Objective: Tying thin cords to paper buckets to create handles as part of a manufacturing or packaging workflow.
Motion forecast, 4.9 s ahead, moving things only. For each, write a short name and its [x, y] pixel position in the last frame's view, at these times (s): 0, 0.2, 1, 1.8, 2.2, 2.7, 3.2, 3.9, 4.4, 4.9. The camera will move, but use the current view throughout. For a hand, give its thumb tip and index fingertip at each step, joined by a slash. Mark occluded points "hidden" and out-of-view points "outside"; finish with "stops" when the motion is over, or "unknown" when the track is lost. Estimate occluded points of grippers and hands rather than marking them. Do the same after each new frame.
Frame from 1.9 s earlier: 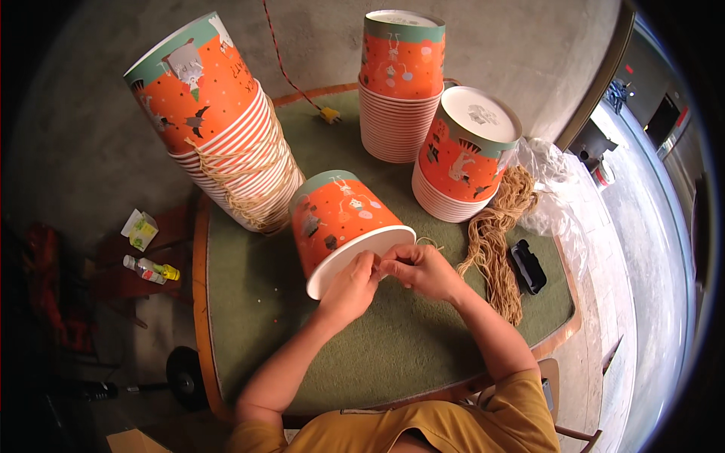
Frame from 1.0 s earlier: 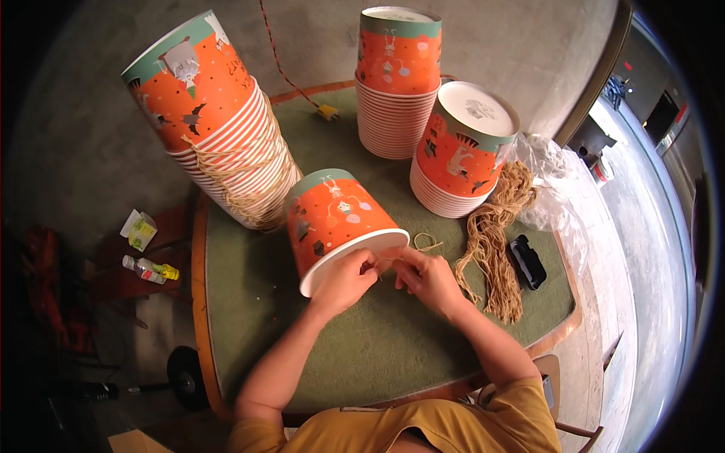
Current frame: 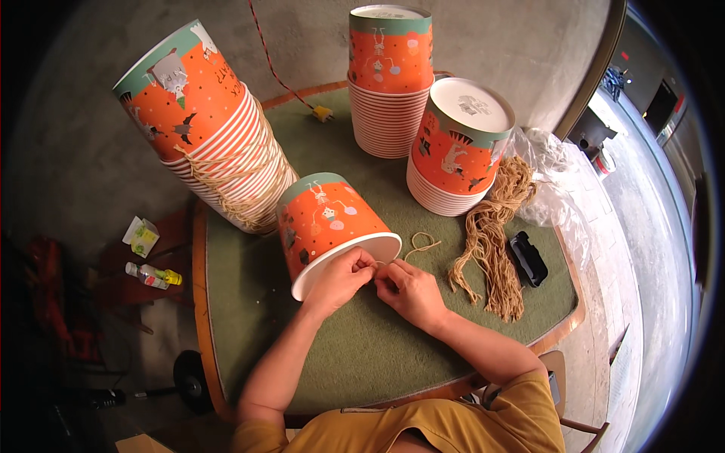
thin tan cord: [379, 264] [379, 265] [378, 264] [374, 264] [374, 267] [373, 263] [367, 269] [371, 276] stops
left hand: [371, 270]/[372, 270] [371, 271]/[372, 269] [367, 274]/[370, 259] [369, 268]/[363, 262] [370, 269]/[363, 261] [369, 264]/[364, 263] [362, 259]/[361, 260] [359, 256]/[357, 253] stops
right hand: [381, 285]/[386, 280] [383, 284]/[384, 277] [386, 276]/[383, 264] [385, 274]/[380, 258] [381, 274]/[385, 266] [379, 274]/[385, 267] [377, 277]/[387, 274] stops

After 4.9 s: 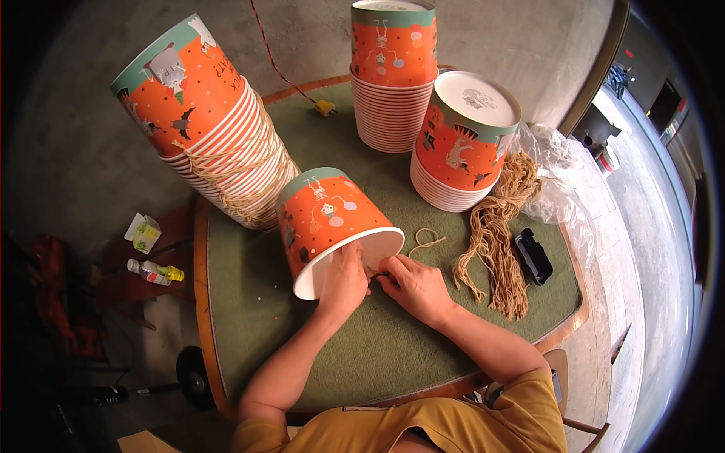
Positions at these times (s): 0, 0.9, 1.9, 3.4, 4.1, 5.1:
left hand: [360, 251]/[359, 245] [360, 250]/[358, 250] [363, 249]/[366, 255] [371, 274]/[368, 269] [368, 270]/[364, 265] [368, 268]/[366, 261]
right hand: [385, 281]/[388, 270] [386, 275]/[386, 270] [386, 282]/[389, 277] [396, 282]/[397, 266] [403, 285]/[406, 271] [384, 282]/[388, 267]

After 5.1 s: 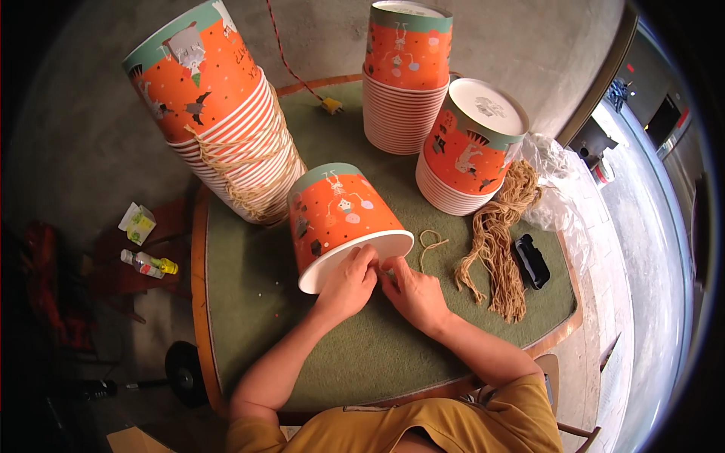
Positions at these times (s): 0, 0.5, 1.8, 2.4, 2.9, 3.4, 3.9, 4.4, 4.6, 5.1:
left hand: [370, 267]/[370, 259] [370, 266]/[365, 260] [369, 270]/[365, 267] [367, 267]/[361, 264] [361, 273]/[363, 263] [367, 273]/[364, 267] [362, 274]/[362, 267] [366, 274]/[361, 267] [364, 273]/[363, 268] [358, 276]/[356, 269]

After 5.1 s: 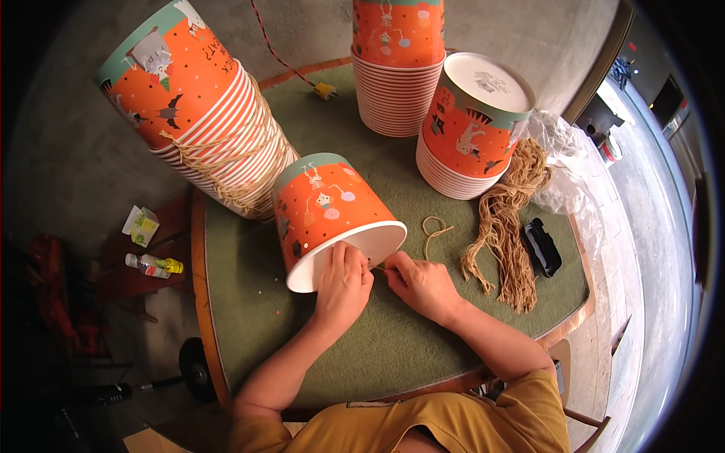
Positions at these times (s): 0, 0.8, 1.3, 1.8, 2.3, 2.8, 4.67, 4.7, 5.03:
orange paper bucket: [334, 221] [328, 223] [332, 221] [331, 218] [334, 214] [338, 205] [321, 187] stops
thin tan cord: [378, 268] [377, 272] [375, 268] [374, 266] [375, 262] [377, 257] [366, 226] [365, 228] [364, 232]
left hand: [360, 268]/[357, 261] [359, 265]/[353, 260] [360, 263]/[356, 260] [359, 258]/[354, 257] [360, 253]/[357, 252] [364, 245]/[360, 242] [352, 241]/[343, 229] [354, 241]/[345, 230] [361, 245]/[349, 240]
right hand: [390, 276]/[395, 268] [392, 284]/[396, 276] [387, 289]/[392, 280] [383, 286]/[388, 275] [381, 279]/[387, 269] [383, 273]/[389, 263] [382, 221]/[383, 235] [384, 218]/[386, 230] [375, 228]/[375, 217]

